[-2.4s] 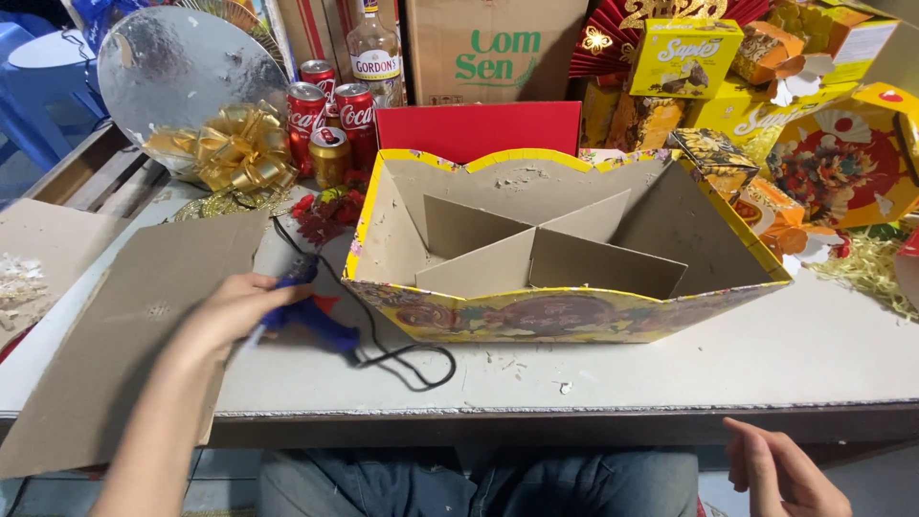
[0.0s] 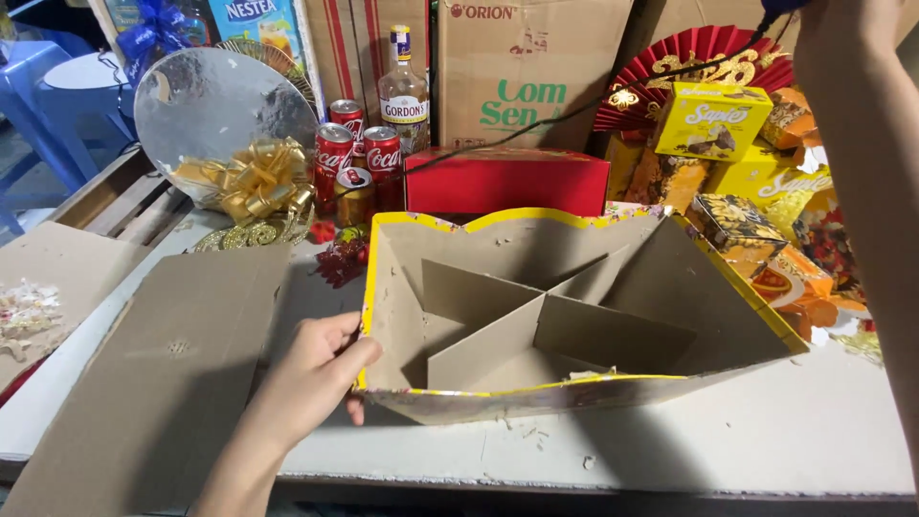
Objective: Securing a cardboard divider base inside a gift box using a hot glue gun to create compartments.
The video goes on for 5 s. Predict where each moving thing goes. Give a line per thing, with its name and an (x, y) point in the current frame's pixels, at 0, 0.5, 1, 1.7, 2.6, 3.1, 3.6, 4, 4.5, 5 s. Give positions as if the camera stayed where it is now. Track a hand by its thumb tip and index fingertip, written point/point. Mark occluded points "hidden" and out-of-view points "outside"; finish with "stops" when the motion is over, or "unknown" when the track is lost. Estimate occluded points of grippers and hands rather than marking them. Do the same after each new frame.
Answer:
blue hot glue gun: hidden (570, 161) (522, 268) (495, 304) (500, 304) (502, 302) (506, 303) (511, 300) (511, 304) (518, 299)
yellow-rimmed gift box with cardboard divider: (560, 316) (545, 312) (531, 301) (539, 308) stops
left hand: (375, 350)/(389, 365) (367, 281)/(346, 249) (478, 434)/(433, 371) (434, 406)/(418, 391) (429, 403)/(418, 388) (431, 402)/(418, 387) (432, 402)/(418, 387) (432, 404)/(416, 390) stops

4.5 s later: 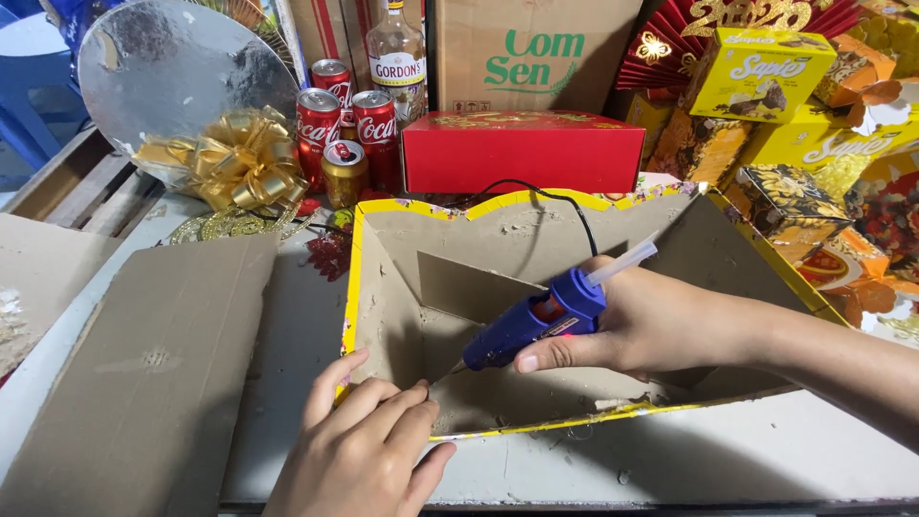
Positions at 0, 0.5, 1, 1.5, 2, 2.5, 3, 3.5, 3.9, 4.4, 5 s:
blue hot glue gun: (540, 317) (550, 313) (551, 314) (555, 313) (563, 310) (568, 308) (571, 307) (577, 304) (583, 300) (583, 302) (591, 298)
right hand: (528, 368)/(521, 360) (535, 365)/(523, 356) (539, 367)/(525, 357) (540, 364)/(526, 353) (548, 361)/(548, 356) (554, 358)/(552, 351) (559, 354)/(562, 346) (566, 348)/(565, 337) (572, 345)/(590, 328) (571, 346)/(592, 340) (579, 341)/(590, 329)

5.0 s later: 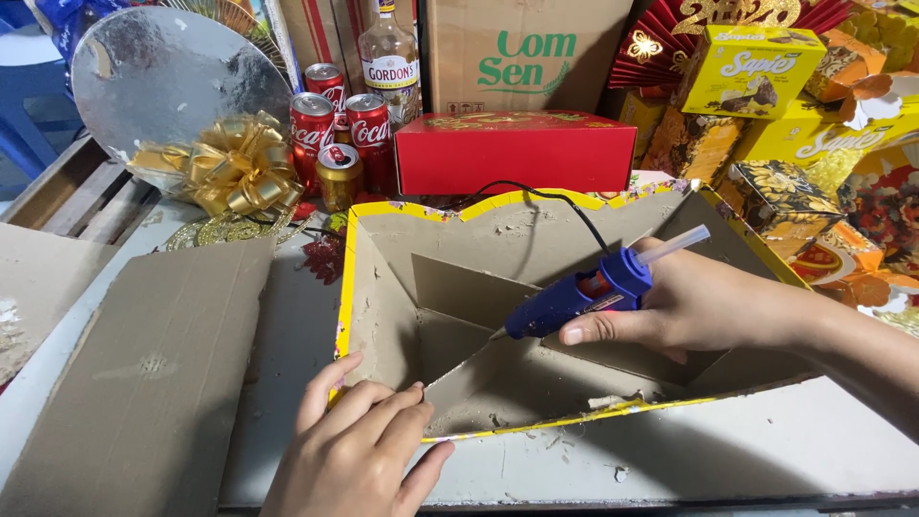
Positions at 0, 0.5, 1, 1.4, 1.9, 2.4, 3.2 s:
blue hot glue gun: (583, 296) (587, 294) (594, 291) (592, 289) (602, 283) (601, 283) (608, 279)
right hand: (571, 339)/(583, 327) (576, 337)/(574, 308) (583, 335)/(581, 298) (581, 333)/(578, 301) (591, 330)/(610, 311) (590, 329)/(625, 326) (598, 325)/(616, 311)

